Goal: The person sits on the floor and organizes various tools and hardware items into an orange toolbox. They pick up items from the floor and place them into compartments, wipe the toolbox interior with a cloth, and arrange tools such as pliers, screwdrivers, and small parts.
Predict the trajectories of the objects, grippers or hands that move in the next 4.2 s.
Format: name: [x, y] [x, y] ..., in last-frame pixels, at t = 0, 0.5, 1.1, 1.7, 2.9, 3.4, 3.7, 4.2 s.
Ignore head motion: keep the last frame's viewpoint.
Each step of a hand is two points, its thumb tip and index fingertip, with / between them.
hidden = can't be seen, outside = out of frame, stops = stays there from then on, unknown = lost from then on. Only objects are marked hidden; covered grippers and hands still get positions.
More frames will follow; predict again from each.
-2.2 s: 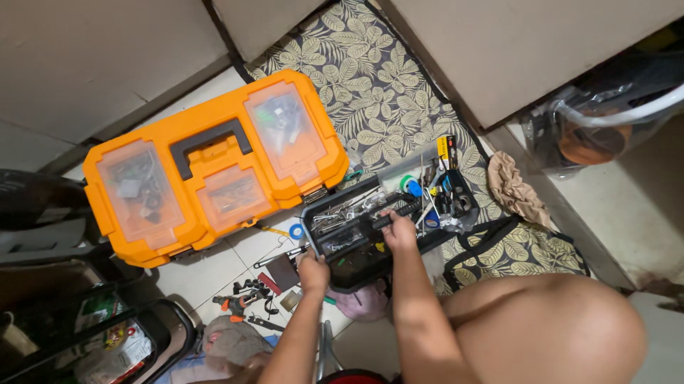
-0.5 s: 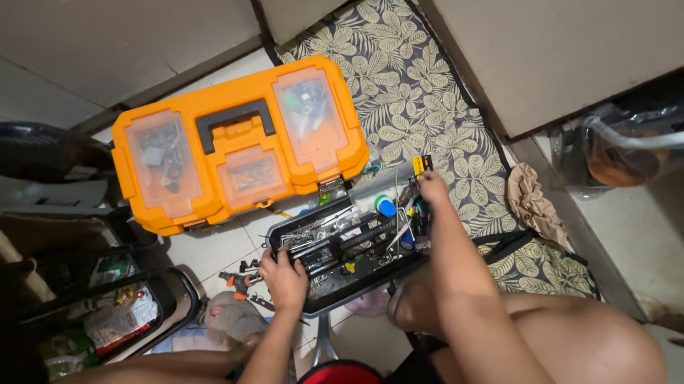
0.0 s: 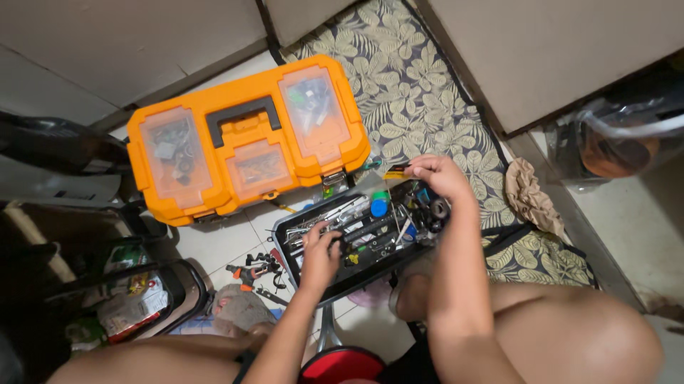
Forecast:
orange toolbox with hinged lid: [248, 139] [248, 139] [248, 139] [248, 139] [246, 141] [239, 136] [230, 121] [233, 117]
bag of white cable ties: [376, 186] [356, 181] [338, 204] [355, 210] [337, 233] [332, 236] [293, 236] hidden
left hand: [337, 244]/[338, 235] [339, 206]/[331, 190] [276, 197]/[283, 200] [264, 193]/[282, 199] [192, 209]/[215, 211] [177, 201]/[196, 206] [166, 182]/[182, 192] [165, 182]/[183, 191]
right hand: [415, 173]/[408, 171] [392, 169]/[392, 142] [356, 201]/[357, 190] [373, 203]/[373, 197] [355, 221]/[353, 215] [350, 224]/[346, 219] [315, 212]/[312, 204] [260, 152]/[259, 148]

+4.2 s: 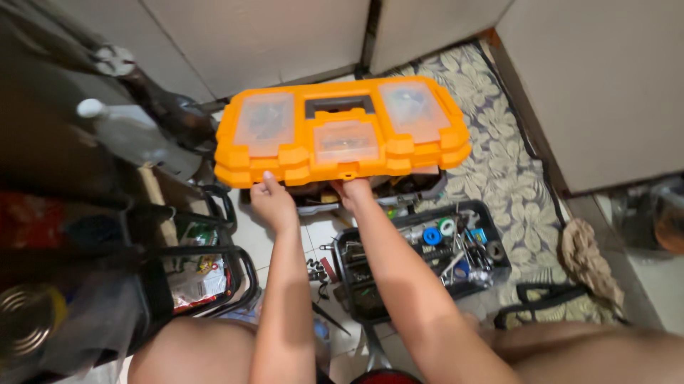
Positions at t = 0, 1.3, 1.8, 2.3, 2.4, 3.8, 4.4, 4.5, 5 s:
orange toolbox with hinged lid: [342, 129] [332, 149] [332, 149] [332, 149] [332, 149] [332, 149] [336, 150] [334, 146] [326, 121]
thin black wire frame: hidden hidden hidden hidden hidden [365, 223] [363, 229] [367, 235] [369, 207]
small blue packet: [477, 236] hidden hidden [471, 233] [473, 232] [457, 230] stops
left hand: [265, 176]/[275, 186] [390, 236]/[384, 232] [387, 247]/[383, 247] [402, 262]/[398, 260] [397, 262]/[393, 261] [279, 217]/[283, 215] [276, 211]/[284, 213] [272, 207]/[280, 210] [254, 158]/[251, 171]
right hand: [343, 165]/[342, 161] [466, 218]/[468, 213] [471, 211]/[473, 205] [463, 245]/[468, 239] [467, 246]/[471, 243] [375, 238]/[372, 234] [370, 246]/[367, 243] [374, 251]/[371, 247] [362, 219]/[359, 217]

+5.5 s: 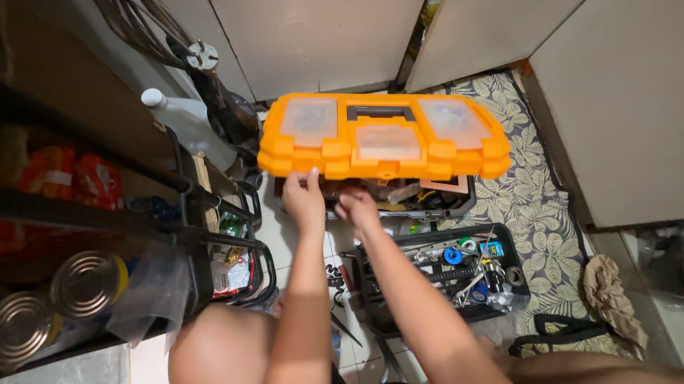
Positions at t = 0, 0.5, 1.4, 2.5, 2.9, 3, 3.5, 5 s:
black tool tray: [438, 277] [438, 277] [440, 281] [415, 277] [417, 276] [417, 275] [415, 275] [413, 281]
orange toolbox with hinged lid: [383, 134] [372, 161] stops
white metal strip with holes: hidden hidden [414, 259] [386, 254] [384, 255] [382, 255] [382, 254] [409, 281]
left hand: [314, 171]/[309, 181] [360, 225]/[348, 233] [365, 257]/[357, 261] [341, 256]/[326, 253] [348, 251]/[335, 244] [349, 250]/[336, 243] [349, 250]/[336, 243] [302, 210]/[317, 217]
right hand: [342, 197]/[345, 194] [428, 264]/[434, 260] [440, 274]/[453, 279] [415, 239]/[415, 237] [414, 237]/[411, 236] [411, 241]/[407, 237] [415, 235]/[412, 237] [404, 297]/[403, 298]

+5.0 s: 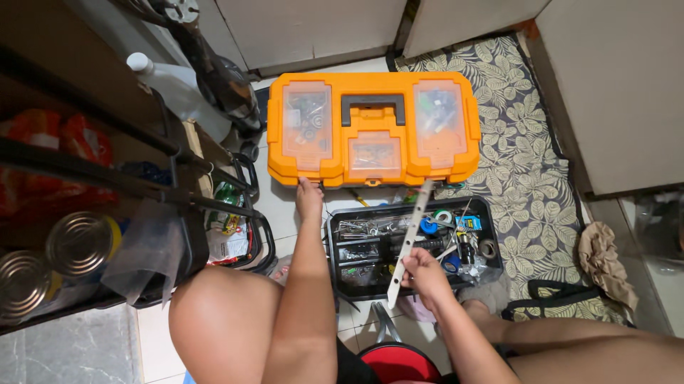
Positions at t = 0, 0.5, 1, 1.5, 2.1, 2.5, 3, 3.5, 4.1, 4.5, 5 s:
black tool tray: [413, 247] [413, 247] [413, 247] [413, 247] [414, 245] [428, 244] [481, 233] [375, 141] [370, 122] [380, 123] [381, 129]
orange toolbox with hinged lid: [373, 128] [376, 111] [373, 107] [381, 134] stops
white metal strip with holes: [409, 243] [389, 235] hidden hidden hidden hidden hidden hidden hidden hidden hidden
left hand: [301, 176]/[316, 184] [301, 155]/[311, 165] [296, 152]/[307, 161] [318, 180]/[324, 190] [343, 238]/[332, 238] [342, 233]/[338, 229] [377, 198]/[371, 195] [269, 120]/[265, 115] [275, 112]/[253, 92] [295, 99]/[268, 82] [415, 189]/[417, 180]
right hand: [404, 258]/[403, 259] [389, 253]/[388, 252] [346, 151]/[343, 146] [404, 222]/[399, 221] [436, 239]/[430, 236] [452, 236]/[443, 234] [513, 229]/[502, 224] [409, 134]/[400, 130] [460, 128]/[466, 114] [481, 142]/[493, 126] [469, 190]/[469, 188]

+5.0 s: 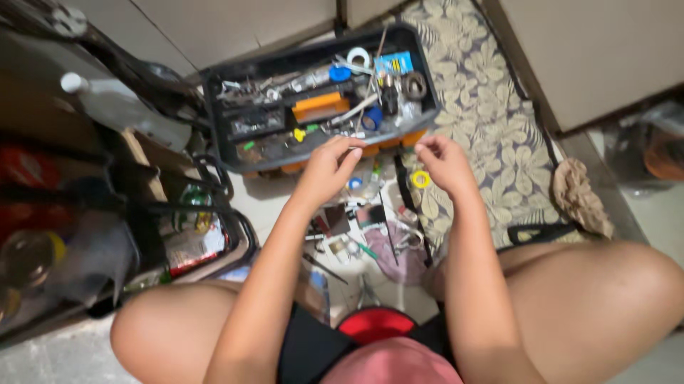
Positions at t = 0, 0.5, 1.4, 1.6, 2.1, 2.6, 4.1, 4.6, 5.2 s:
dark blue tape roll: [372, 117] [372, 117] [372, 117] [372, 117] [372, 117] [372, 117] [370, 117] [390, 110] [365, 199]
black and silver cylindrical part: [389, 95] [389, 95] [389, 95] [389, 95] [389, 95] hidden [387, 86] [405, 78] [363, 183]
curved silver metal tool: [354, 111] [354, 111] [354, 111] [354, 111] [348, 116] [372, 86] hidden hidden hidden
left hand: [355, 155]/[357, 146] [313, 224]/[309, 223] [300, 170]/[294, 156] [261, 162]/[253, 149] [243, 161]/[236, 148] [271, 173]/[267, 158] [302, 195]/[294, 149] unknown
right hand: [418, 150]/[419, 148] [379, 217]/[383, 216] [375, 180]/[378, 168] [364, 165]/[367, 149] [347, 127]/[342, 112] [368, 85]/[360, 80] [371, 123]/[382, 98] [398, 113]/[402, 100] [374, 197]/[372, 193]

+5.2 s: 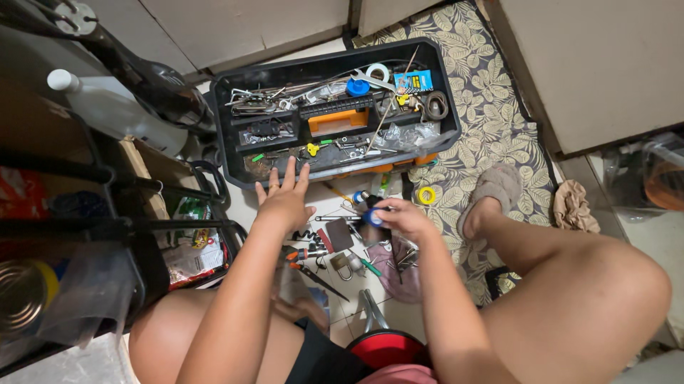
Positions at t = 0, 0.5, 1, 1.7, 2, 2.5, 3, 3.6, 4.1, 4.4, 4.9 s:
dark blue tape roll: [375, 217] [350, 213] stops
brown tape roll: [435, 106] [435, 106] [429, 108] [440, 116] [406, 189] [376, 188] [343, 186] stops
small clear plastic bag: [409, 137] [409, 137] [409, 137] [401, 143] [381, 225] [367, 220] stops
small blue packet: [413, 82] [413, 82] [413, 82] [413, 82] [413, 82] [413, 82] [422, 77] [436, 98] [384, 216] [386, 223] [386, 223]
long thin metal rod: [392, 98] [392, 98] [392, 98] [392, 98] [392, 98] [392, 98] [386, 111] [389, 116] [390, 251] stops
right hand: [381, 213]/[378, 208] [414, 173]/[433, 163] [422, 134]/[422, 109] [426, 140]/[429, 138] [391, 214]/[390, 212] [395, 174]/[392, 174] [404, 106]/[391, 81] [429, 109]/[430, 102] [383, 227]/[382, 208] [396, 158]/[395, 152] [347, 87]/[389, 62]

